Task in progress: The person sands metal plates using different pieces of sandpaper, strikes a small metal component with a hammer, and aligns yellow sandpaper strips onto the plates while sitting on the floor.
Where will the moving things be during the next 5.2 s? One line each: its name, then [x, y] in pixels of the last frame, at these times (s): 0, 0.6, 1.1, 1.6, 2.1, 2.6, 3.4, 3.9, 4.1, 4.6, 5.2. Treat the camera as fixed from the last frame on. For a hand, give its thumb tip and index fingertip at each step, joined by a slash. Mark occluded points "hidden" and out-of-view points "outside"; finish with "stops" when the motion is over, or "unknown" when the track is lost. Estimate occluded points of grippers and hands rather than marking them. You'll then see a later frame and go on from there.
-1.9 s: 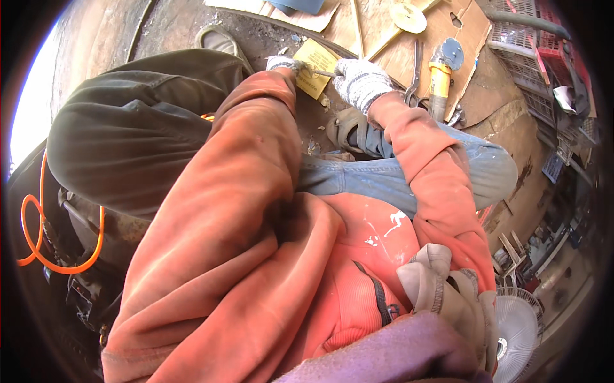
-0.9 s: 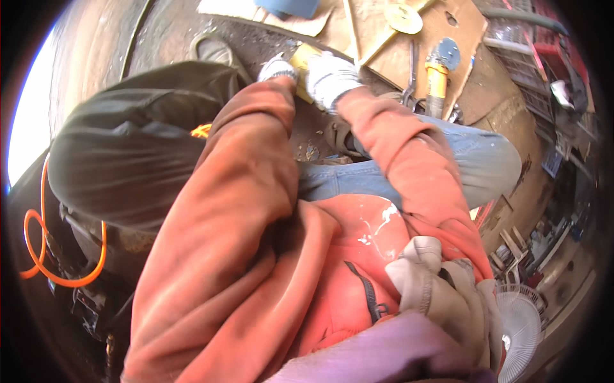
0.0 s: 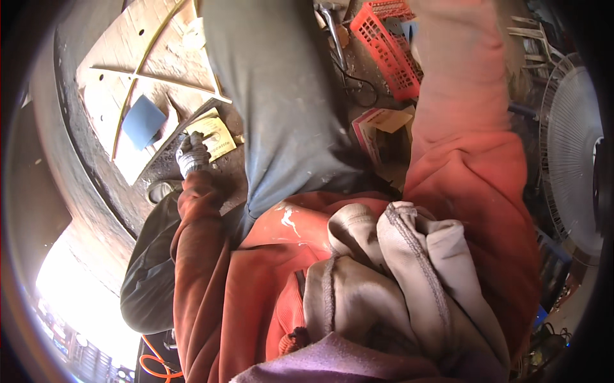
metal hammer: [333, 34] outside outside [161, 129] [167, 165] [95, 185] [182, 129] [192, 134] [198, 137] stops
metal hole punch rod: [201, 138] [185, 136] [203, 123] [206, 121] [204, 128] [203, 134] [204, 125] [212, 131] [216, 134] [229, 129] [234, 125]
blue sandpaper square with yellow back: [212, 135] [209, 131] [221, 125] [216, 121] [219, 133] [213, 133] [215, 128] [203, 128] [213, 130] [218, 124] [225, 121]
left hand: [197, 132]/[205, 135] [200, 129]/[202, 133] [210, 124]/[206, 124] [215, 122]/[210, 125] [210, 126]/[207, 125] [209, 137]/[205, 134] [209, 122]/[209, 124] [217, 123]/[212, 120] [203, 134]/[188, 136] [213, 134]/[207, 140] [219, 128]/[215, 132]

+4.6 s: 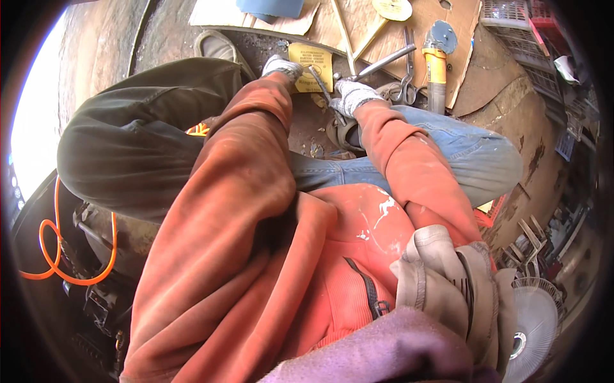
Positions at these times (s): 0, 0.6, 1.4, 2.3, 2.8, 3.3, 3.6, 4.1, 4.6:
metal hole punch rod: [320, 84] [324, 85] [373, 10] hidden hidden outside [357, 3] [373, 21] outside
blue sandpaper square with yellow back: [311, 68] [311, 70] outside [373, 15] outside outside outside hidden hidden
blue sandpaper square with yellow back: hidden hidden hidden outside outside outside outside outside [388, 17]
left hand: [300, 70]/[286, 66] [303, 69]/[294, 68] outside [362, 8]/outside outside outside outside outside outside
right hand: [335, 101]/[342, 88] [332, 105]/[337, 98] [399, 54]/[398, 33] [387, 42]/[382, 22] [400, 28]/[399, 16] [378, 39]/[379, 11] [379, 52]/[376, 24] [379, 37]/[368, 27] [420, 31]/[405, 17]

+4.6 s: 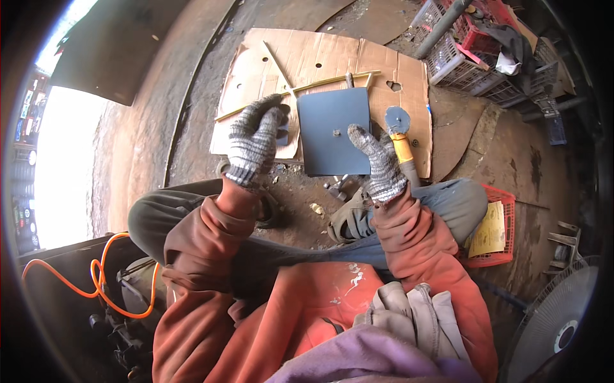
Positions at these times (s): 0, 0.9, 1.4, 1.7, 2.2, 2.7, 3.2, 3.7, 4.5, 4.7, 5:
metal hole punch rod: [350, 81] [342, 97] [315, 130] [326, 181] stops
blue sandpaper square with yellow back: hidden [337, 144] [308, 167] [296, 165] stops
blue sandpaper square with yellow back: [335, 132] [299, 139] [275, 108] [307, 93] [424, 99] [393, 121] [396, 125] stops
left hand: [284, 113]/[284, 98] [289, 135]/[298, 131] [257, 114]/[262, 108] [293, 120]/[298, 101] [410, 90]/[406, 90] [386, 115]/[375, 113] [399, 124]/[383, 120] [396, 123]/[390, 122] [398, 122]/[392, 122] stops
right hand: [358, 133]/[347, 126] [348, 131]/[342, 129] [318, 152]/[318, 149] [351, 109]/[328, 121] [445, 96]/[440, 87] [402, 118]/[415, 113] [399, 123]/[413, 123] [400, 121]/[411, 122] [398, 122]/[415, 130] [398, 122]/[414, 129] [399, 123]/[401, 107]

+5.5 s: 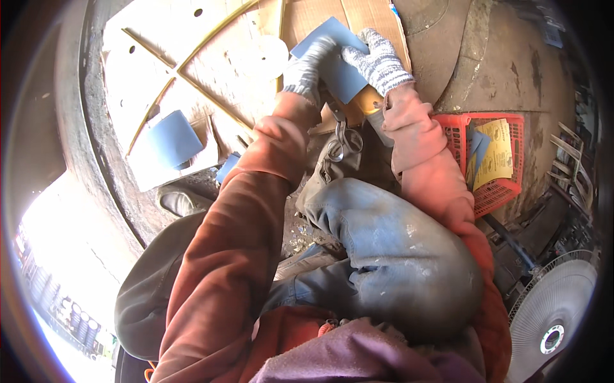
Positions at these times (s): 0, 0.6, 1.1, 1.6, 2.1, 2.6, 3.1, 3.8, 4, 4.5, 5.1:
blue sandpaper square with yellow back: [338, 59] [345, 52] [344, 54] [341, 55] [349, 53] [345, 52] [342, 54] [351, 54] [347, 55] [345, 52] [341, 55]
left hand: [325, 41]/[326, 41] [344, 43]/[333, 43] [335, 41]/[321, 27] [335, 46]/[329, 43] [340, 45]/[325, 35] [343, 52]/[324, 51] [339, 47]/[326, 45] [342, 48]/[315, 33] [340, 50]/[311, 30] [338, 50]/[301, 26] [338, 48]/[316, 37]
right hand: [342, 49]/[359, 33] [349, 48]/[368, 36] [350, 50]/[364, 37] [347, 45]/[352, 31] [362, 46]/[369, 32] [351, 43]/[363, 26] [344, 47]/[359, 34] [354, 45]/[355, 18] [354, 45]/[352, 17] [352, 40]/[352, 14] [345, 49]/[357, 31]

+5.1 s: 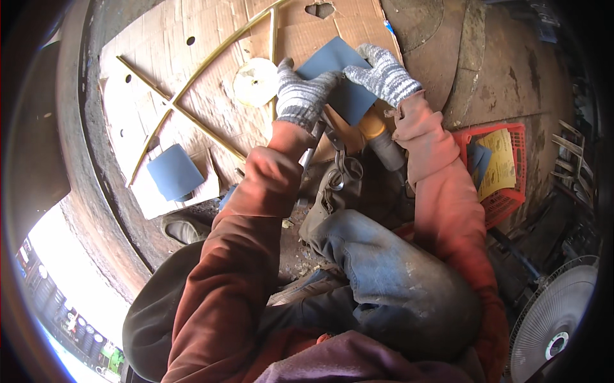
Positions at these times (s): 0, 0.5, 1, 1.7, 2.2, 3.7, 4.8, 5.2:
blue sandpaper square with yellow back: [341, 79] [342, 78] [346, 80] [344, 77] [348, 82] [407, 103] [400, 107] [398, 112]
stack of round sanding discs: hidden hidden hidden hidden hidden [399, 105] [389, 107] [389, 118]
left hand: [336, 74]/[314, 62] [330, 73]/[331, 69] [337, 69]/[334, 68] [345, 76]/[338, 66] [345, 81]/[340, 69] [387, 108]/[390, 90] [385, 110]/[377, 82] [381, 98]/[367, 88]
right hand: [344, 73]/[356, 52] [349, 70]/[355, 63] [354, 72]/[361, 66] [348, 74]/[353, 61] [347, 71]/[353, 64] [367, 115]/[364, 82] [383, 100]/[369, 81] [396, 109]/[372, 86]

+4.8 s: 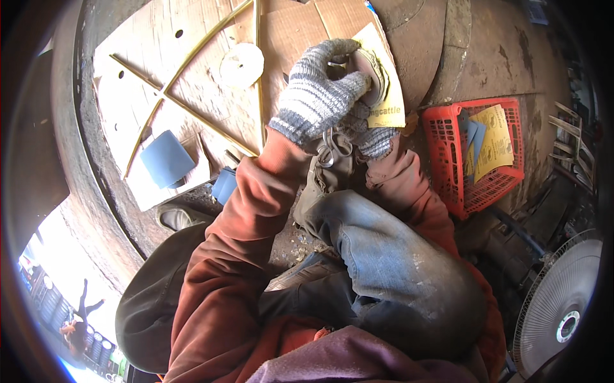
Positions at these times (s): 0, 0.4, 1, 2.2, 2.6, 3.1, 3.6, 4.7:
blue sandpaper square with yellow back: [382, 77] [380, 81] [361, 93] [374, 89] [360, 95] [321, 104] [344, 102] [348, 57]
stack of round sanding discs: [369, 77] [370, 87] [351, 87] [364, 91] [345, 86] hidden hidden [325, 40]
left hand: [364, 76]/[355, 52] [358, 66]/[345, 59] [336, 71]/[341, 66] [350, 101]/[339, 79] [351, 106]/[340, 94] [317, 100]/[320, 93] [236, 120]/[230, 111] [317, 41]/[322, 42]
right hand: [363, 70]/[349, 55] [376, 78]/[351, 58] [378, 83]/[344, 74] [378, 89]/[349, 73] [363, 74]/[337, 68] [337, 83]/[328, 84] [364, 81]/[359, 75] [349, 47]/[358, 51]

